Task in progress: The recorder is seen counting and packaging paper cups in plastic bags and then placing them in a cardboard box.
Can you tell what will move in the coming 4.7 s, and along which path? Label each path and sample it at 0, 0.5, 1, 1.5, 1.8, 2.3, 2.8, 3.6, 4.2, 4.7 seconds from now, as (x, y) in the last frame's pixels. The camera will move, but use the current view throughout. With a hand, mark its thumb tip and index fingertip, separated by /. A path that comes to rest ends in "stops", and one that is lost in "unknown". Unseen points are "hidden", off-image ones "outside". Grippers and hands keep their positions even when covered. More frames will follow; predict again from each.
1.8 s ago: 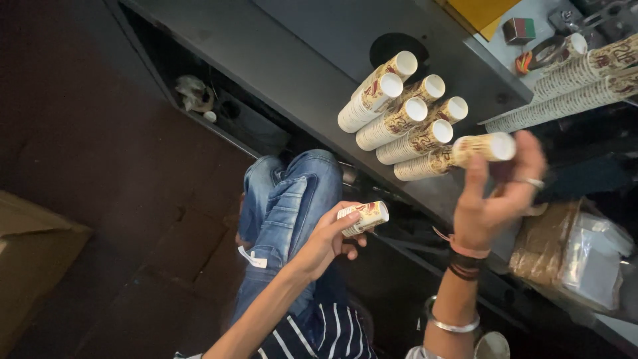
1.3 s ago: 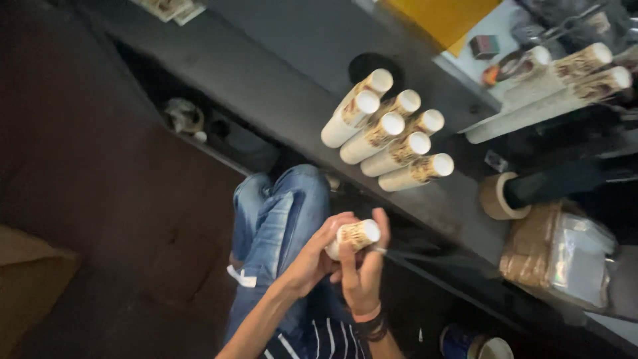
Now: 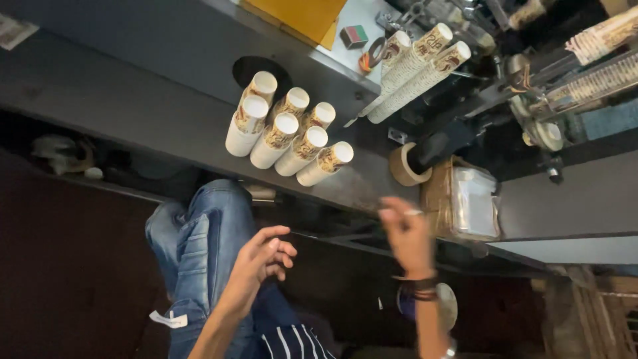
left hand: (273, 242)/(286, 232) (274, 238)/(287, 231) (274, 236)/(287, 228) (273, 235)/(287, 229) (274, 234)/(288, 228) (272, 232)/(285, 227) (274, 231)/(288, 225) stops
right hand: (383, 212)/(384, 201) (459, 216)/(468, 202) (458, 215)/(462, 204) (459, 214)/(465, 205) (458, 213)/(461, 209) (456, 212)/(464, 213) (459, 213)/(465, 208) (463, 216)/(465, 215) (468, 217)/(470, 220) (471, 211)/(480, 213)

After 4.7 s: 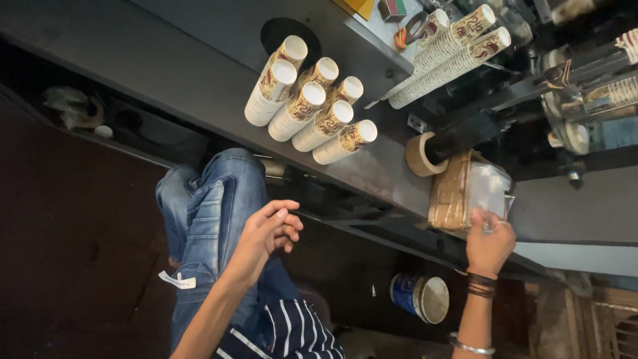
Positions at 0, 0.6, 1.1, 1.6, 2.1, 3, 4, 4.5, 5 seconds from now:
bunch of clear plastic bags: (488, 194) (350, 232) (169, 347) (156, 343) (61, 338) (141, 326) (152, 338) outside (188, 348)
left hand: (282, 211)/(296, 208) (296, 254)/(302, 237) (139, 313)/(145, 293) (109, 326)/(126, 294) (46, 313)/(67, 300) (139, 314)/(158, 314) outside outside/(11, 353) outside/(195, 353)
right hand: (479, 210)/(487, 213) (374, 229)/(368, 237) (177, 358)/(175, 335) (205, 345)/(200, 338) (211, 349)/(205, 341) (198, 315)/(203, 268) (236, 305)/(233, 304) outside/(191, 342) (203, 284)/(210, 288)

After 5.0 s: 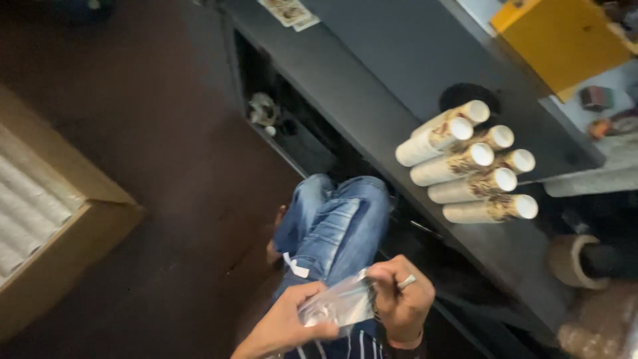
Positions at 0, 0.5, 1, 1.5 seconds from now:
bunch of clear plastic bags: (339, 304) (335, 273) (366, 279) (397, 314)
left hand: (337, 325)/(332, 313) (328, 272)/(335, 263) (356, 284)/(358, 283) (386, 315)/(386, 312)
right hand: (376, 264)/(376, 271) (374, 260)/(364, 261) (414, 271)/(404, 289) (410, 340)/(408, 335)

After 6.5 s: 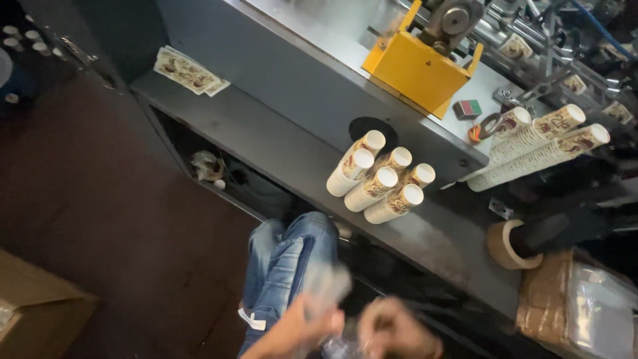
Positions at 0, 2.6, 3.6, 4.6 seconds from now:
bunch of clear plastic bags: (324, 309) (231, 265) (347, 278) (344, 283)
tall stack of printed paper cups: (506, 128) (506, 128) (545, 134) (505, 153)
left hand: (337, 321)/(331, 327) (253, 293)/(269, 286) (365, 265)/(371, 268) (361, 262)/(367, 267)
right hand: (371, 337)/(370, 334) (452, 180)/(483, 167) (534, 127)/(569, 113) (482, 158)/(503, 155)

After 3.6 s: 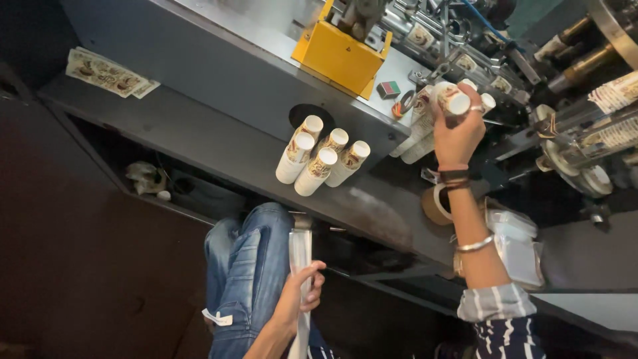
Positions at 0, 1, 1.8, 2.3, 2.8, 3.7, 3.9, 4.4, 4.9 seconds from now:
tall stack of printed paper cups: (447, 108) (419, 130) (377, 223) (349, 243) (395, 194) (377, 175) stops
short stack of paper cups: hidden hidden hidden hidden (318, 256) (347, 259) (346, 258) (415, 177) (409, 158)
left hand: (314, 267)/(321, 267) (310, 266)/(317, 268) (307, 259)/(309, 243) (323, 281)/(336, 249) (314, 264)/(321, 244) (302, 251)/(328, 246) (315, 261)/(332, 273) (322, 262)/(334, 262) (322, 262)/(333, 262)
right hand: (435, 103)/(460, 87) (400, 138)/(418, 132) (344, 242)/(365, 212) (357, 241)/(351, 224) (380, 203)/(404, 186) (342, 271)/(367, 242) (326, 269)/(341, 245) (393, 193)/(409, 190) (462, 150)/(501, 131)

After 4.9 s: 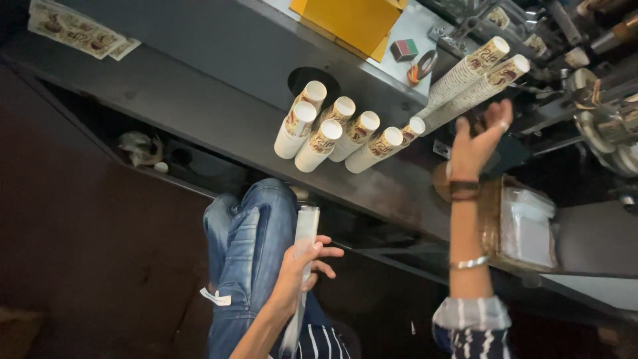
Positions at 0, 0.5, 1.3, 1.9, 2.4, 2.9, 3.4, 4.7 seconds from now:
bunch of clear plastic bags: (302, 269) (302, 270) (300, 270) (305, 282) (298, 279) (296, 276) (297, 285) (283, 284)
tall stack of printed paper cups: (474, 95) (467, 107) (399, 206) (357, 239) (396, 179) (388, 167) (383, 172) (383, 172)
left hand: (316, 241)/(328, 240) (316, 242)/(326, 240) (310, 238)/(310, 222) (334, 286)/(341, 232) (323, 268)/(329, 231) (319, 262)/(326, 232) (324, 270)/(334, 237) (302, 259)/(317, 238)
right hand: (461, 120)/(502, 99) (447, 116)/(472, 107) (341, 238)/(365, 211) (365, 226)/(360, 206) (377, 188)/(399, 180) (385, 169)/(420, 150) (391, 212)/(421, 182) (355, 212)/(343, 194)

